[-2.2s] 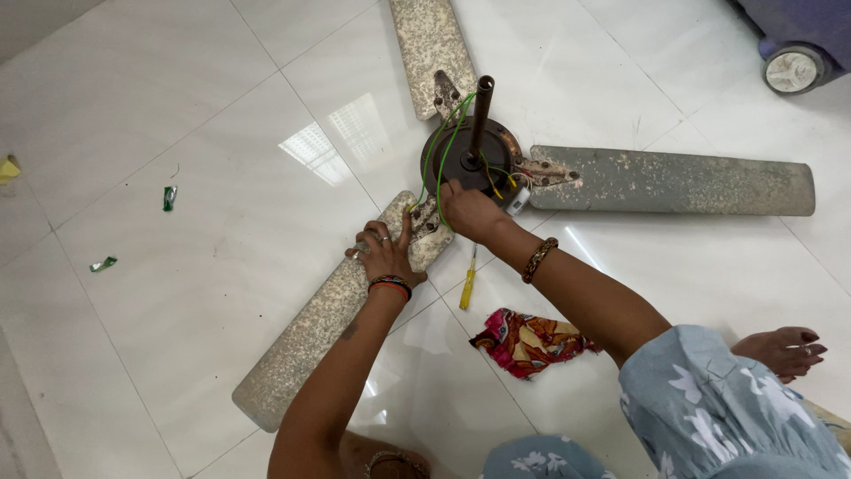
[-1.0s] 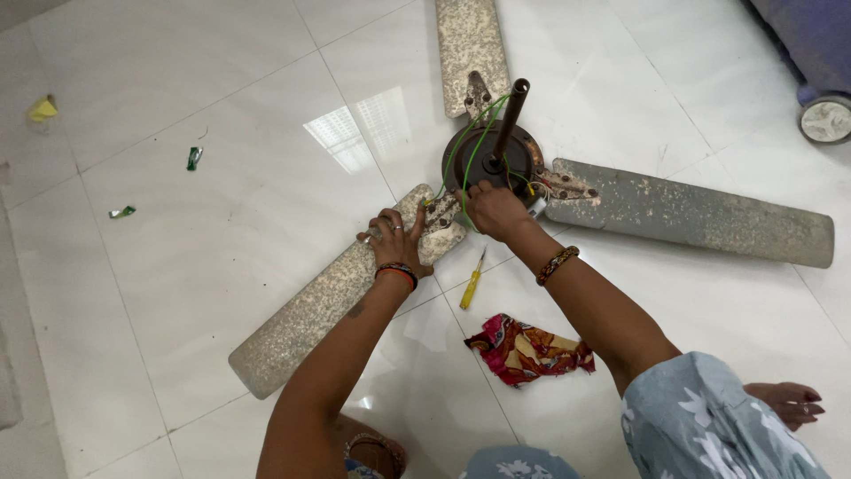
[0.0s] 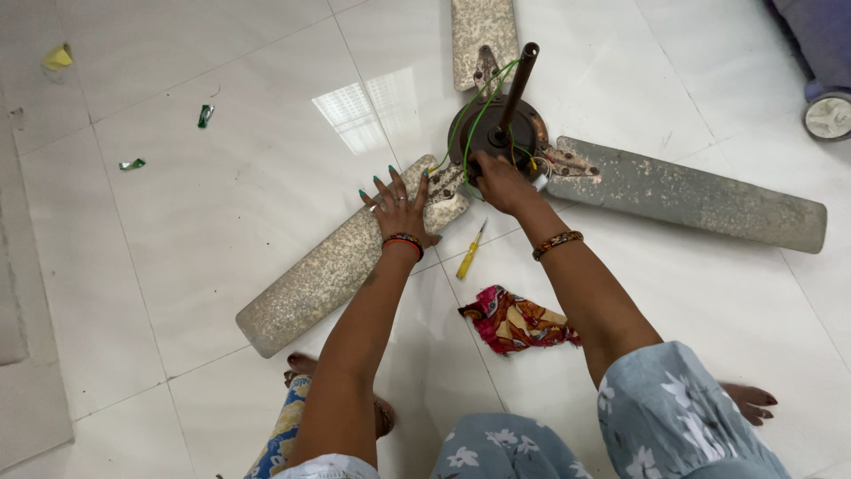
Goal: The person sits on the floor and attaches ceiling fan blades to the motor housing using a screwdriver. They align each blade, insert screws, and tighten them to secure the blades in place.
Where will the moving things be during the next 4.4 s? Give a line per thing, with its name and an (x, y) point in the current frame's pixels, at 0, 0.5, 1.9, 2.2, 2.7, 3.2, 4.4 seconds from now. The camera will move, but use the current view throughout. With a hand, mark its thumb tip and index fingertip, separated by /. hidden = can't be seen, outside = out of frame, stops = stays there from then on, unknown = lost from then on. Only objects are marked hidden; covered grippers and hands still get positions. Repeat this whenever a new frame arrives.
three-blade ceiling fan: (499, 140) (490, 141) (495, 164) (500, 155) stops
left hand: (439, 244)/(423, 174) (434, 195)/(406, 163) (449, 187)/(438, 172) (456, 187)/(446, 170) (453, 174)/(449, 158) (454, 175)/(450, 158) (454, 179)/(449, 165)
right hand: (482, 181)/(475, 161) (508, 190)/(507, 164) (478, 199)/(466, 182) (479, 192)/(467, 183) (477, 188)/(473, 176) (478, 187)/(478, 177) (477, 194)/(472, 181)

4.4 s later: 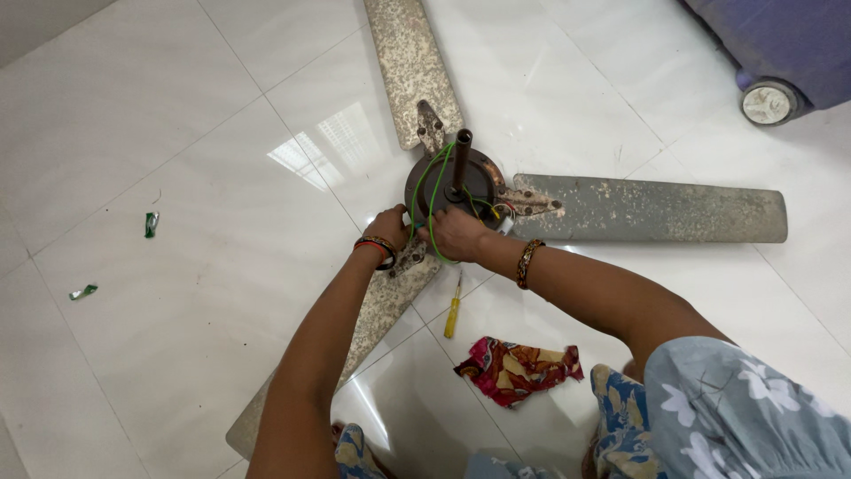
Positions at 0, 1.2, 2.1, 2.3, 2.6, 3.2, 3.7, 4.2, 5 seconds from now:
three-blade ceiling fan: (455, 192) (451, 189) (454, 193) (455, 192) (453, 194) (447, 199) (453, 200) (456, 205) (454, 210)
left hand: (412, 229)/(404, 213) (413, 226)/(400, 217) (407, 205)/(399, 208) (411, 201)/(398, 201) (407, 177)/(396, 174) (400, 143)/(373, 126) (406, 146)/(390, 142) (412, 150)/(387, 145) (415, 151)/(393, 146)
right hand: (439, 242)/(430, 229) (439, 241)/(438, 229) (555, 305)/(535, 295) (562, 294)/(546, 289) (569, 281)/(554, 281) (558, 281)/(551, 274) (483, 160)/(469, 145) (433, 159)/(424, 152) (433, 170)/(419, 155)

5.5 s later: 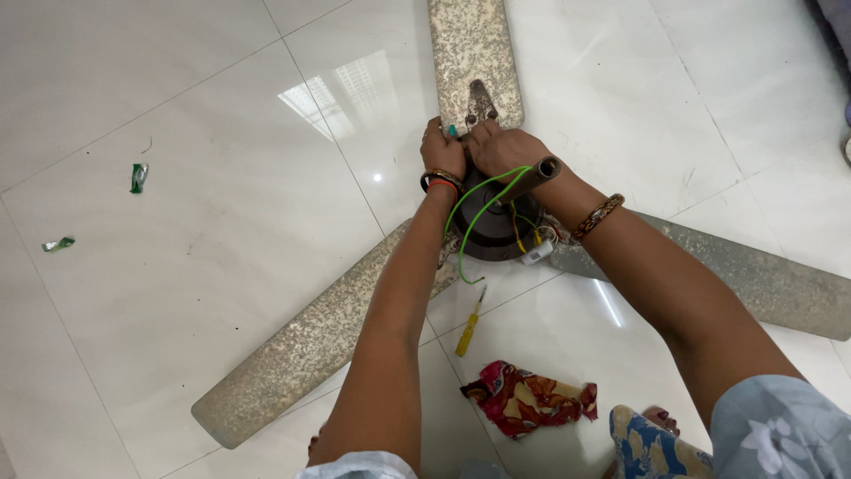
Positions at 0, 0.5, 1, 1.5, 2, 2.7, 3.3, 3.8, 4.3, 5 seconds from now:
left hand: (450, 134)/(446, 120) (448, 136)/(447, 120) (448, 134)/(445, 119) (449, 138)/(447, 117) (451, 139)/(448, 119) (449, 151)/(440, 118) (455, 151)/(443, 113) stops
right hand: (498, 168)/(484, 143) (473, 156)/(481, 144) (485, 159)/(479, 143) (492, 169)/(476, 142) (487, 164)/(481, 145) (482, 152)/(486, 142) (484, 156)/(480, 140) (469, 150)/(480, 142) (473, 149)/(479, 143) (476, 152)/(484, 143)

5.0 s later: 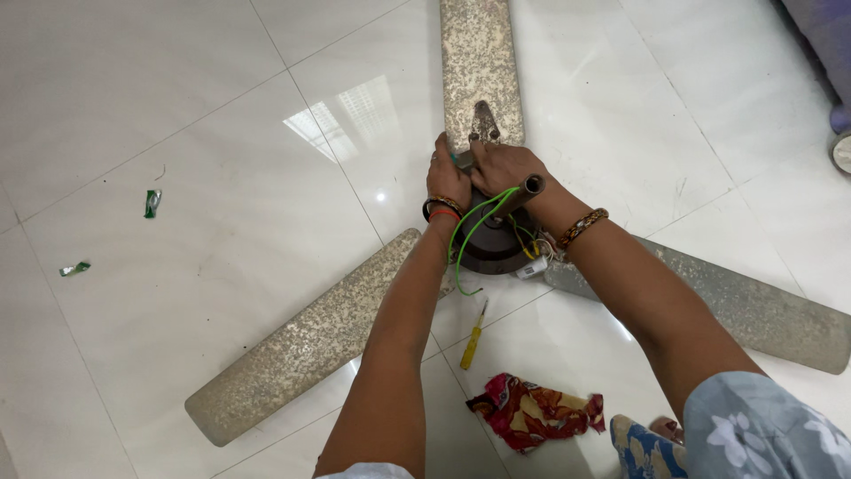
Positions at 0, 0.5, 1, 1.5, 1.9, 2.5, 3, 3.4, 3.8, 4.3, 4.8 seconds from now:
left hand: (457, 169)/(440, 131) (450, 167)/(440, 148) (484, 171)/(475, 160) (484, 165)/(473, 160) (486, 165)/(473, 165) (480, 165)/(468, 156) (469, 174)/(469, 153) (492, 208)/(462, 170) (501, 240)/(462, 170) (499, 259)/(470, 169) (500, 257)/(468, 170)
right hand: (473, 167)/(481, 159) (495, 164)/(503, 155) (507, 209)/(512, 176) (510, 204)/(511, 177) (508, 205)/(511, 174) (507, 205)/(510, 177) (511, 211)/(513, 185) (499, 164)/(490, 152) (493, 171)/(487, 157) (482, 165)/(488, 155) (476, 167)/(486, 156)

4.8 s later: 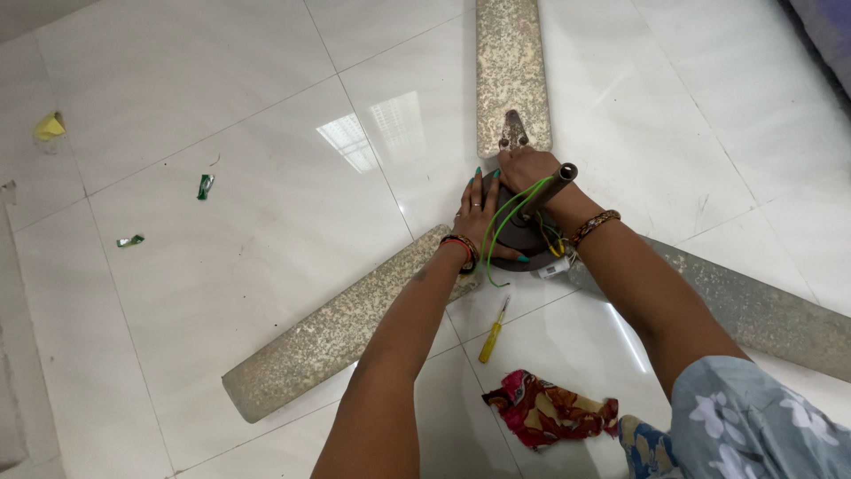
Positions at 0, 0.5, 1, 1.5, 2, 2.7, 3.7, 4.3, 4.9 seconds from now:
three-blade ceiling fan: (519, 220) (520, 222) (516, 216) (521, 214) (520, 216) (524, 213) (521, 212) (521, 219) (533, 207)
left hand: (520, 261)/(495, 176) (520, 262)/(497, 173) (520, 260)/(492, 174) (521, 256)/(493, 172) (521, 256)/(492, 171) (522, 253)/(493, 170) (526, 254)/(491, 171) (522, 258)/(493, 179) (488, 298)/(471, 224)
right hand: (503, 174)/(513, 164) (505, 174)/(516, 166) (502, 171)/(512, 168) (498, 171)/(504, 160) (500, 171)/(505, 153) (500, 167)/(507, 153) (498, 166)/(504, 155) (548, 198)/(554, 195) (510, 254)/(513, 245)

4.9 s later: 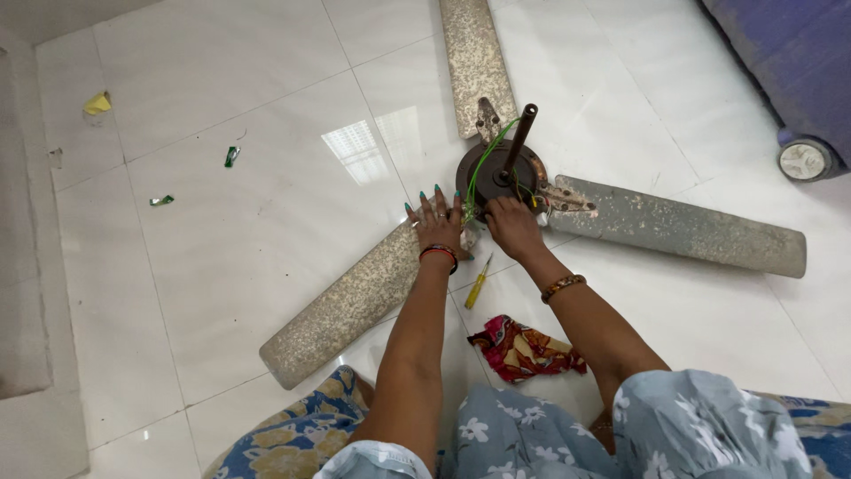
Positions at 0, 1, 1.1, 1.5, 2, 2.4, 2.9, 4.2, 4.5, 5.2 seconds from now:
yellow-handled screwdriver: (477, 285) (477, 285) (477, 285) (478, 294) (541, 222) (515, 201) (495, 204) (490, 201) (489, 201) (514, 229)
left hand: (470, 261)/(454, 196) (470, 253)/(455, 194) (468, 250)/(456, 194) (460, 227)/(451, 196) (457, 219)/(454, 198) (496, 209)/(509, 180) (476, 199)/(490, 182) (477, 203)/(491, 186) (479, 201)/(491, 188) (511, 233)/(514, 221)
right hand: (487, 219)/(490, 211) (480, 219)/(484, 210) (480, 223)/(489, 214) (486, 294)/(472, 281) (531, 224)/(540, 205) (516, 203)/(520, 190) (497, 209)/(495, 196) (494, 201)/(494, 188) (495, 203)/(495, 189) (514, 233)/(524, 227)

